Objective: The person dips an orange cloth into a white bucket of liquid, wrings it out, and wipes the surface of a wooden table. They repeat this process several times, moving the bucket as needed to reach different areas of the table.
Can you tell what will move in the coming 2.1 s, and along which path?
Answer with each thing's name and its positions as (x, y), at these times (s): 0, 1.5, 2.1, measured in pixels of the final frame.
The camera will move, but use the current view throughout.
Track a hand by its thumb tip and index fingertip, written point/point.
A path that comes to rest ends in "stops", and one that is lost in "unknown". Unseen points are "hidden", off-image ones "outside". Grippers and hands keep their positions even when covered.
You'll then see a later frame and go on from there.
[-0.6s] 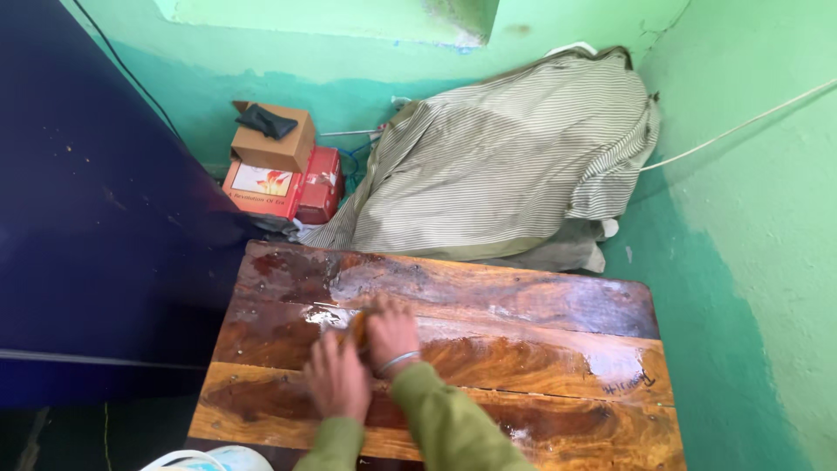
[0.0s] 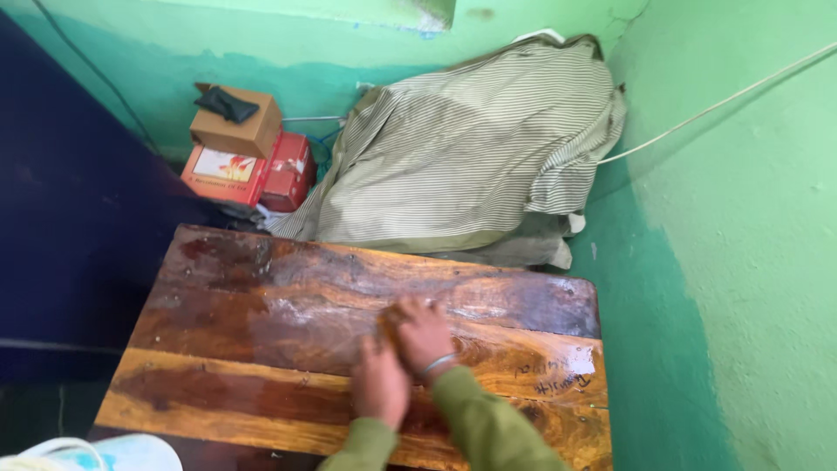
orange cloth: (388, 330) (336, 341) (587, 320)
left hand: (393, 357)/(382, 332) (340, 366)/(329, 331) (564, 344)/(574, 307)
right hand: (394, 329)/(386, 314) (348, 352)/(344, 322) (606, 322)/(594, 307)

